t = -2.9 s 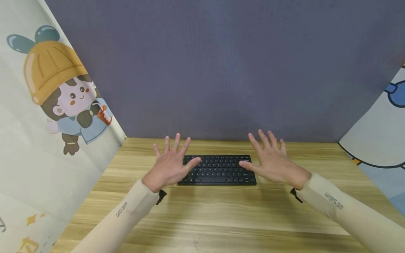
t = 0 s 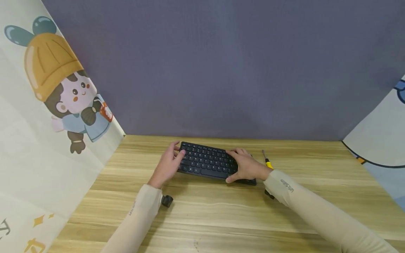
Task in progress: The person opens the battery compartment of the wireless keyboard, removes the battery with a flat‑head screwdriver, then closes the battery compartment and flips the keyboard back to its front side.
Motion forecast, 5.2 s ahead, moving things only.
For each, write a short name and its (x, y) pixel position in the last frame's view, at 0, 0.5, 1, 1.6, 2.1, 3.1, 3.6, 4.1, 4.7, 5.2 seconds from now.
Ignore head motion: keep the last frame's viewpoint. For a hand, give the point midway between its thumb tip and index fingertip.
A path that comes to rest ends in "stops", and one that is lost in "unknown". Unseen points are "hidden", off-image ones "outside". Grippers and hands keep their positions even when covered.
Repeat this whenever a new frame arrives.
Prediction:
black wireless keyboard: (216, 162) (215, 157) (213, 151) (213, 151) (218, 150) (221, 150) (222, 150) (224, 150) (226, 150) (229, 150)
left hand: (183, 146) (181, 132) (187, 124) (204, 124) (214, 126) (215, 127) (218, 129) (220, 130) (224, 135) (228, 139)
right hand: (227, 166) (227, 163) (223, 161) (219, 163) (222, 152) (226, 142) (227, 137) (230, 133) (235, 128) (240, 125)

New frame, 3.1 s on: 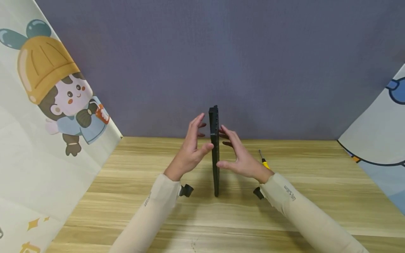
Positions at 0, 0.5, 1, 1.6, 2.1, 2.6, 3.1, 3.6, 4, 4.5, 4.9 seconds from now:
black wireless keyboard: (215, 150) (217, 150) (218, 150) (220, 151) (223, 151) (228, 151) (234, 148) (240, 150) (236, 168) (236, 172) (231, 173)
left hand: (210, 128) (212, 129) (215, 131) (218, 136) (223, 139) (228, 143) (231, 148) (233, 156) (226, 179) (221, 181) (215, 181)
right hand: (220, 143) (221, 138) (224, 133) (229, 129) (234, 125) (241, 124) (249, 123) (261, 124) (265, 145) (270, 157) (269, 163)

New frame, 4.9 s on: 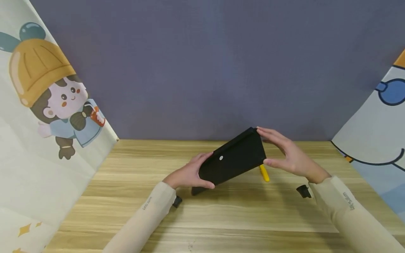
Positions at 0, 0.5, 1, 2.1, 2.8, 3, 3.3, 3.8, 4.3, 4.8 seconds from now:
black wireless keyboard: (230, 160) (222, 161) (215, 167) (211, 171) (208, 177) (207, 180) (206, 180) (207, 177) stops
left hand: (215, 170) (208, 169) (203, 171) (202, 172) (199, 178) (198, 180) (190, 178) (180, 176) stops
right hand: (264, 147) (257, 150) (251, 158) (242, 170) (237, 171) (232, 168) (228, 167) (228, 165) stops

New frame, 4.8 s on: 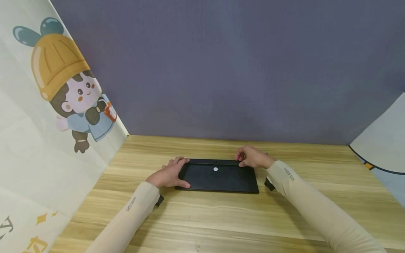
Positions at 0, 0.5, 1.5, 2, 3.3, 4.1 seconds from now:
yellow-handled screwdriver: (278, 165) (278, 165) (278, 165) (278, 165) (282, 165) (260, 165)
right hand: (240, 164) (240, 165) (249, 156) (257, 157) (289, 168) (272, 156)

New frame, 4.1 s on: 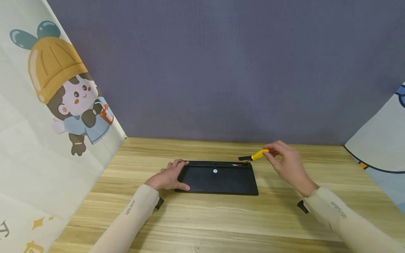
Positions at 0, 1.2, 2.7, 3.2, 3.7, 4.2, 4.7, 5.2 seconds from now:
yellow-handled screwdriver: (257, 155) (257, 153) (268, 148) (272, 154) (267, 163) (267, 163) (266, 156) (266, 156)
right hand: (267, 153) (267, 147) (279, 150) (282, 160) (274, 177) (273, 175) (268, 167) (253, 171)

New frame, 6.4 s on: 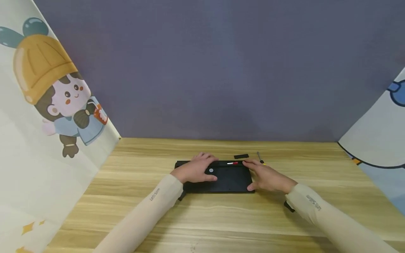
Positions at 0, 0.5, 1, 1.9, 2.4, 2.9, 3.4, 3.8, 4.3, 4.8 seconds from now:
red and silver battery: (233, 164) (233, 164) (233, 163) (234, 163) (234, 161) (225, 152) (193, 147) (180, 148) hidden hidden
left hand: (220, 170) (236, 166) (238, 166) (238, 164) (237, 163) (228, 155) (195, 150) (182, 151) stops

